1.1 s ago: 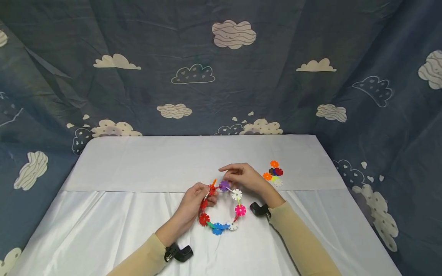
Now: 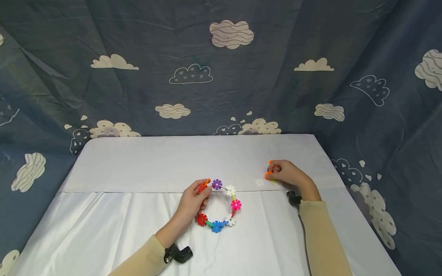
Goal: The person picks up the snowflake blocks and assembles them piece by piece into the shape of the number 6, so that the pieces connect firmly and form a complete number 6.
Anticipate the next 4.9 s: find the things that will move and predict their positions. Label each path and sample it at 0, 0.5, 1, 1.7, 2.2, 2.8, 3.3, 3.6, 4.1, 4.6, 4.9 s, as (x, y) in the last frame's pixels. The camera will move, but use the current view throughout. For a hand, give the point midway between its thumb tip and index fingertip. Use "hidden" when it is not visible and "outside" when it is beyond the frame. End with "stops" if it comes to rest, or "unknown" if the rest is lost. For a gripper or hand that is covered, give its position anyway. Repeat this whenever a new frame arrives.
orange snowflake block: (269, 176) (236, 169) (217, 173) (212, 177) (211, 180) (208, 177) (205, 179) (203, 178) (204, 180) stops
orange snowflake block: (271, 163) (271, 163) (271, 163) (271, 163) (271, 163) (271, 163) (272, 165) (272, 165) (264, 162) (215, 169) (211, 172)
left hand: (218, 184) (217, 184) (217, 183) (218, 184) (217, 186) (215, 184) (207, 179) (207, 185) (210, 186) (214, 185) (214, 184)
right hand: (273, 175) (243, 169) (224, 172) (220, 177) (220, 179) (273, 152) (278, 164) (277, 165) (270, 161) (224, 165) (218, 169)

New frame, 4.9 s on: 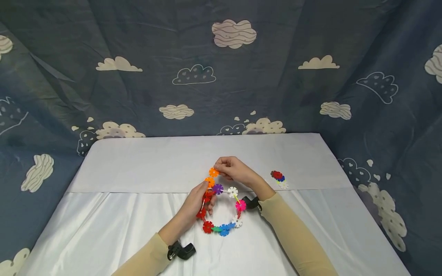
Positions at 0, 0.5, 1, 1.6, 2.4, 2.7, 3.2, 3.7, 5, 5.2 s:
orange snowflake block: (214, 172) (211, 177) (215, 175) (215, 176) (214, 177) (215, 178) (215, 178) (211, 177) (207, 182) (207, 181)
red snowflake block: (277, 175) (277, 175) (277, 175) (277, 175) (277, 175) (277, 175) (277, 175) (277, 175) (254, 164) (221, 165)
right hand: (222, 169) (219, 175) (223, 172) (223, 174) (221, 176) (221, 179) (220, 178) (219, 174) (261, 163) (231, 163)

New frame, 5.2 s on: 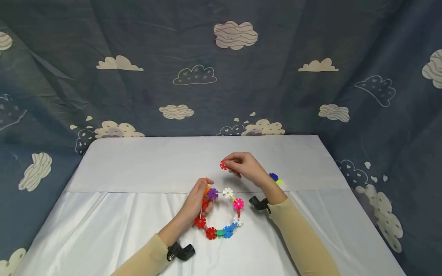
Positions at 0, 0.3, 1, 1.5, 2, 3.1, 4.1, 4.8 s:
multicolored snowflake block assembly: (219, 212) (218, 213) (217, 216) (217, 213) (219, 213) (221, 209) (219, 193) (217, 193)
orange snowflake block: (207, 189) (207, 190) (207, 192) (206, 189) (207, 189) (208, 189) (206, 174) (202, 175)
orange snowflake block: (207, 182) (208, 183) hidden hidden (206, 181) (205, 180) (205, 168) hidden
red snowflake block: (224, 165) (210, 171) (207, 177) (205, 175) (206, 173) (205, 173) (205, 161) (202, 162)
dark blue snowflake block: (274, 177) (274, 177) (274, 177) (274, 177) (274, 177) (274, 177) hidden (264, 164)
left hand: (216, 181) (217, 181) (217, 184) (215, 181) (215, 179) (215, 180) (211, 164) (209, 162)
right hand: (231, 164) (218, 171) (216, 176) (217, 176) (227, 194) (231, 189) (244, 167) (272, 170)

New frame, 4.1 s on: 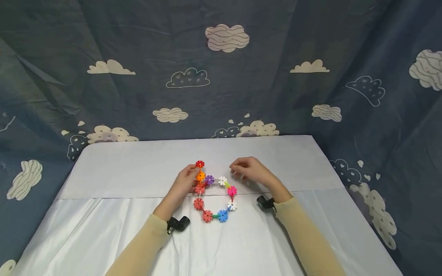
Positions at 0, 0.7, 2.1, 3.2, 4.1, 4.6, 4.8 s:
dark blue snowflake block: hidden (259, 166) (207, 159) (202, 163) stops
brown snowflake block: hidden (257, 172) (257, 172) (257, 172) (257, 172) (217, 155) (208, 156)
right hand: (239, 168) (267, 171) (214, 161) (209, 162) (261, 172) (225, 158) (216, 158)

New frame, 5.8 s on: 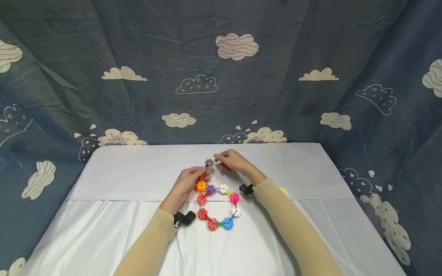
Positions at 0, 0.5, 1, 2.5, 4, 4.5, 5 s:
white snowflake block: (285, 194) (286, 193) (287, 192) (215, 162) (213, 165) stops
white snowflake block: hidden (265, 192) (265, 192) hidden hidden (264, 189) (227, 163)
right hand: (224, 160) (282, 185) (292, 194) (224, 163) (261, 173) (271, 190) (236, 167)

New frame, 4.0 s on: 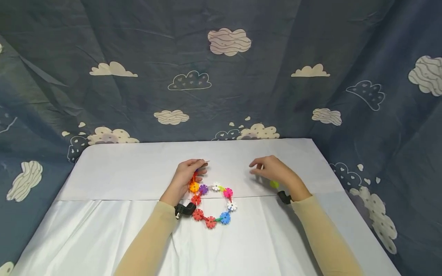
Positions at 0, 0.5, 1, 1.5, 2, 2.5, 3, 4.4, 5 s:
white snowflake block: hidden (258, 185) (221, 160) (212, 160) (210, 162) (207, 159) (210, 159) (217, 159) (217, 159)
neon yellow snowflake block: (274, 185) (274, 185) (274, 185) (274, 185) (274, 185) (274, 184) (274, 183) (224, 157) (224, 159)
left hand: (211, 161) (210, 161) (211, 161) (210, 161) (210, 162) (208, 159) (215, 158) (220, 159) (220, 159)
right hand: (255, 169) (265, 186) (230, 163) (220, 162) (218, 164) (244, 161) (278, 184) (232, 158) (231, 158)

